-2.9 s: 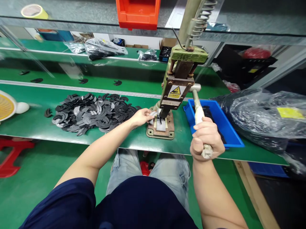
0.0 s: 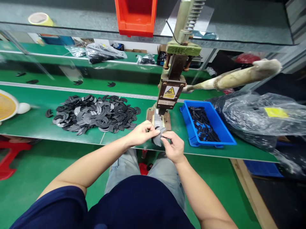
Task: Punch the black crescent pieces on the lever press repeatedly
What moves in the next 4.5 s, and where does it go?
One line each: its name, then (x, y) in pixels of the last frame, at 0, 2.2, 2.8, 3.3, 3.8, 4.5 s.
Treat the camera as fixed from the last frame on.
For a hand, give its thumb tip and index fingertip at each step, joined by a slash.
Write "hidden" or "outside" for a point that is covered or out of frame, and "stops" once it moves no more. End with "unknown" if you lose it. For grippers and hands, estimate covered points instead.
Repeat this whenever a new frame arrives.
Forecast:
press lever with taped handle: (232, 78) (232, 78) (232, 78) (232, 78) (231, 80) (192, 113)
black crescent piece: (159, 135) (137, 89) stops
black crescent piece: (157, 132) (137, 88) stops
small black plastic strip: hidden (200, 123) (162, 138) (159, 141) (155, 117) (158, 118)
left hand: (160, 131)/(153, 134) (141, 132)/(142, 130) (159, 144)/(161, 136) (160, 144)/(156, 144) (152, 116)/(150, 116) (154, 120)/(158, 120)
right hand: (162, 140)/(161, 136) (203, 123)/(204, 122) (166, 143)/(166, 139) (162, 146)/(159, 143) (273, 85)/(252, 62) (187, 132)/(189, 137)

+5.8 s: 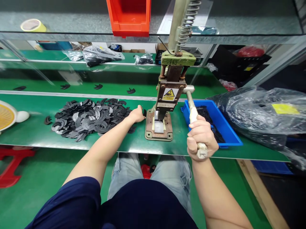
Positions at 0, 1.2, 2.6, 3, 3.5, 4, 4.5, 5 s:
press lever with taped handle: (194, 117) (195, 118) (193, 115) (193, 115) (193, 115) (193, 115) (195, 115) (239, 80)
black crescent piece: (144, 113) (155, 117) (158, 121) stops
black crescent piece: hidden hidden (134, 112) (138, 114) (149, 117) (153, 117) stops
left hand: (145, 118)/(142, 110) (158, 118)/(153, 119) (131, 115)/(135, 110) (135, 116)/(135, 113) (153, 117)/(148, 117) (156, 118)/(151, 119) stops
right hand: (189, 137)/(191, 142) (187, 138)/(191, 142) (188, 136)/(192, 141) (188, 136)/(191, 141) (188, 137)/(191, 141) (189, 137)/(191, 141) (195, 133)/(196, 136) (216, 115)/(224, 99)

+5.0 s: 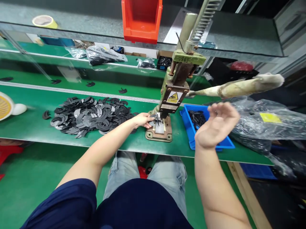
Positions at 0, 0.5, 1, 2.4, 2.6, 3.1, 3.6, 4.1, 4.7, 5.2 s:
small black plastic strip: (159, 121) (162, 138) (164, 139) hidden hidden hidden hidden hidden hidden hidden
black crescent piece: (158, 122) (162, 137) (158, 138) (148, 90) (151, 95) (151, 95) (151, 95) (152, 95) (155, 98) (155, 98)
black crescent piece: (153, 120) (154, 135) (154, 136) (148, 90) (151, 95) (151, 95) (151, 95) (152, 95) (155, 98) (155, 98)
small black plastic strip: hidden hidden hidden hidden hidden hidden hidden (204, 132) (193, 137) (166, 151)
left hand: (156, 119)/(150, 120) (161, 135)/(152, 135) (158, 132)/(151, 133) (146, 92)/(146, 90) (143, 102)/(144, 101) (143, 134)/(145, 133) (151, 104)/(151, 102) (151, 99)/(151, 97) (163, 143)/(166, 136) (164, 154)/(167, 149)
right hand: (215, 118)/(221, 105) (156, 138)/(158, 138) (161, 141)/(160, 138) (192, 146)/(190, 143) (204, 134)/(204, 131) (197, 141)/(198, 139) (196, 140)/(196, 139) (206, 133)/(206, 133) (196, 138)/(192, 136) (172, 147)/(172, 151)

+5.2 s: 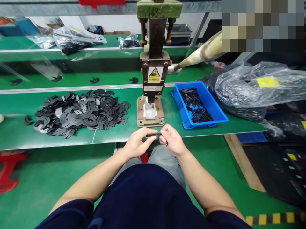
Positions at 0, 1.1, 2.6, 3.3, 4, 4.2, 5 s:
press lever with taped handle: (208, 51) (209, 54) (181, 95) stops
small black plastic strip: (157, 135) (150, 106) hidden hidden hidden hidden hidden
black crescent piece: hidden hidden (133, 100) (133, 105) (144, 104) (145, 106) (147, 106)
left hand: (154, 139)/(157, 133) (147, 107)/(150, 107) (131, 102)/(132, 101) (134, 107)/(132, 106) (147, 106)/(141, 107) (150, 106)/(144, 106) (137, 96)/(138, 96)
right hand: (162, 130)/(163, 134) (226, 40)/(208, 48) (176, 117)/(179, 121) stops

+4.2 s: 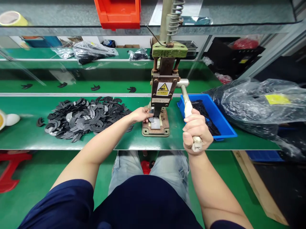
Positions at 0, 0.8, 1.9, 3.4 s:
black crescent piece: hidden hidden (140, 113) (148, 116)
left hand: (156, 116)/(150, 116) (143, 106)/(144, 105) (136, 116)/(140, 114) (151, 114)/(148, 115)

